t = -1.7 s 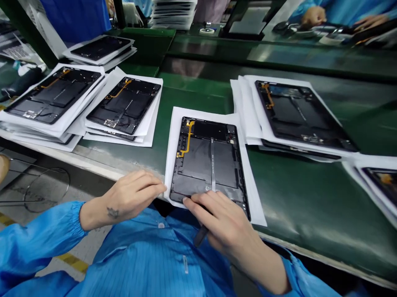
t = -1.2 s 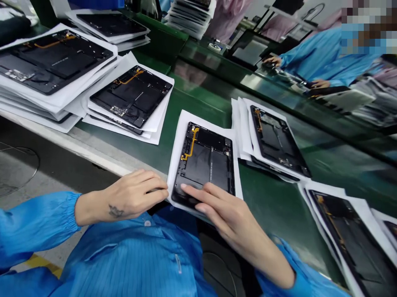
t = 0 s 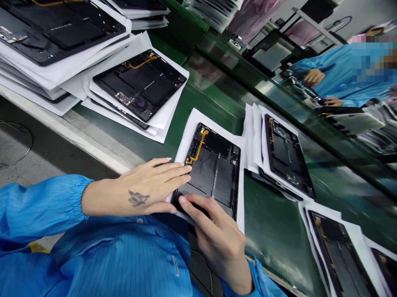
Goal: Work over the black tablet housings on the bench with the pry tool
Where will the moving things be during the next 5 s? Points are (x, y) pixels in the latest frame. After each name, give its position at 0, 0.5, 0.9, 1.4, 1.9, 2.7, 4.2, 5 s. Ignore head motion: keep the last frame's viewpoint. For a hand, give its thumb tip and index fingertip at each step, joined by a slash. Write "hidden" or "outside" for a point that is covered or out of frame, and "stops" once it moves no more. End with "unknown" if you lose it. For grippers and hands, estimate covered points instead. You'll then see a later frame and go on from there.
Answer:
black pry tool: hidden hidden hidden hidden hidden (298, 266) (217, 287) (223, 233)
left hand: (178, 209)/(191, 180) (178, 208)/(190, 181) (176, 207)/(190, 180) (177, 207)/(191, 180) (180, 205)/(189, 179) (158, 196)/(172, 187) (162, 200)/(179, 199) (172, 210)/(186, 202)
right hand: (199, 210)/(178, 198) (190, 210)/(175, 201) (200, 208)/(182, 199) (196, 210)/(178, 200) (185, 208)/(181, 210) (264, 235)/(242, 208) (198, 229)/(203, 227) (196, 210)/(189, 212)

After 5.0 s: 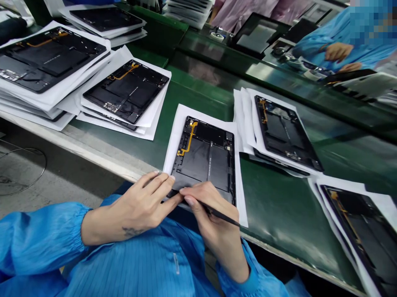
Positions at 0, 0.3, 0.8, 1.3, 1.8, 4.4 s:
black pry tool: (214, 212) (214, 212) (241, 226) (217, 264) (255, 251) (299, 198)
black tablet housing on white sheet: (205, 162) (205, 162) (205, 162) (205, 162) (205, 162) (124, 89)
left hand: (169, 200)/(181, 191) (160, 199)/(171, 194) (171, 194)/(171, 196) (185, 202)/(191, 196) (172, 155)/(170, 130) (123, 73)/(126, 64)
right hand: (189, 196)/(180, 198) (192, 197)/(185, 199) (211, 206)/(204, 206) (197, 222)/(190, 213) (216, 215)/(211, 211) (286, 185)/(276, 167)

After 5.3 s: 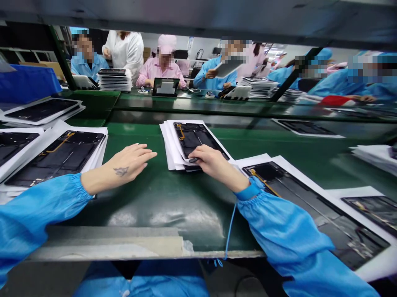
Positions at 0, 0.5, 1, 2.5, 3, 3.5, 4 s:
black pry tool: (200, 171) (200, 160) (247, 211) (122, 254) (128, 258) (130, 244) (128, 243)
black tablet housing on white sheet: (198, 140) (195, 136) (142, 197) (147, 193) stops
left hand: (145, 163)/(156, 156) (191, 136)/(194, 140) (120, 197)/(126, 199) (110, 228)/(108, 228) (114, 229)/(119, 221) (111, 228)/(114, 229) (109, 228)/(112, 226)
right hand: (198, 160)/(189, 162) (200, 153)/(194, 156) (228, 192)/(207, 188) (122, 231)/(116, 237) (130, 232)/(114, 237) (123, 229)/(116, 235) (122, 228)/(118, 238)

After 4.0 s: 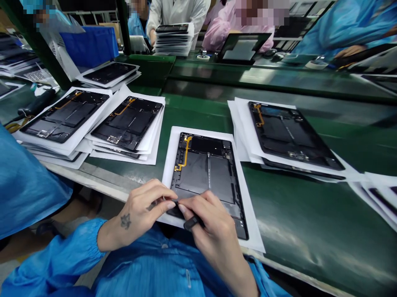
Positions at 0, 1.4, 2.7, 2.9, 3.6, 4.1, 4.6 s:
black pry tool: (191, 222) (178, 238) hidden hidden hidden hidden hidden
left hand: (172, 201)/(176, 200) (155, 205)/(167, 199) (169, 214)/(179, 185) (170, 213)/(179, 186) (172, 211)/(179, 187) stops
right hand: (184, 205)/(180, 213) (186, 216)/(172, 207) (190, 211)/(170, 201) (190, 213)/(170, 205) (180, 215)/(172, 210) (190, 209)/(175, 206) (187, 213)/(171, 207)

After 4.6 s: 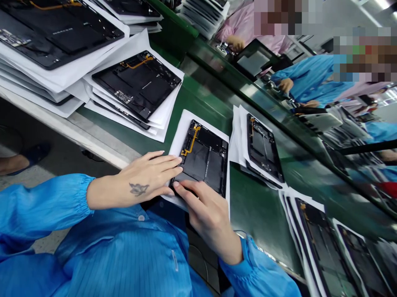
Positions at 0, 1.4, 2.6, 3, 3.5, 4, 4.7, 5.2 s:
black pry tool: hidden (270, 249) (228, 225) (214, 205) (214, 205) (213, 206) (230, 221) (240, 232)
left hand: (174, 189)/(182, 171) (156, 186)/(169, 185) (171, 196)/(183, 188) (172, 196)/(184, 187) (170, 196)/(183, 188) (170, 196)/(182, 187) (170, 190)/(171, 190) (178, 192)/(178, 191)
right hand: (189, 194)/(173, 186) (285, 243)/(211, 211) (201, 204)/(198, 199) (192, 191)/(185, 190) (189, 191)/(184, 191) (189, 191)/(184, 193) (205, 201)/(199, 200) (212, 207)/(205, 205)

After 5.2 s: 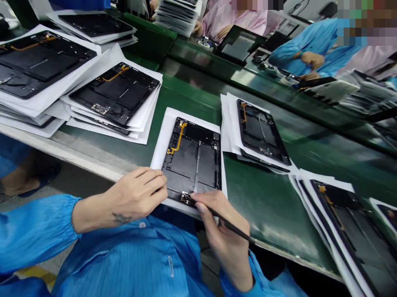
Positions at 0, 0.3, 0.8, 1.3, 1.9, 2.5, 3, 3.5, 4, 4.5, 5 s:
black pry tool: (228, 224) (201, 253) (233, 230) (233, 230) (211, 244) (207, 248) (234, 236) (241, 230) hidden hidden hidden
black tablet housing on white sheet: (192, 162) (192, 162) (192, 162) (195, 164) (192, 161) (192, 161) (192, 161) (200, 162) (158, 124) (122, 91) (119, 85)
left hand: (162, 191)/(165, 190) (170, 199)/(178, 190) (156, 149)/(163, 129) unknown
right hand: (199, 201)/(190, 200) (185, 215)/(175, 204) (203, 207)/(198, 203) (204, 207)/(200, 206) (190, 212)/(180, 204) (190, 214)/(178, 205) (202, 208)/(194, 204) (210, 208)/(203, 204) unknown

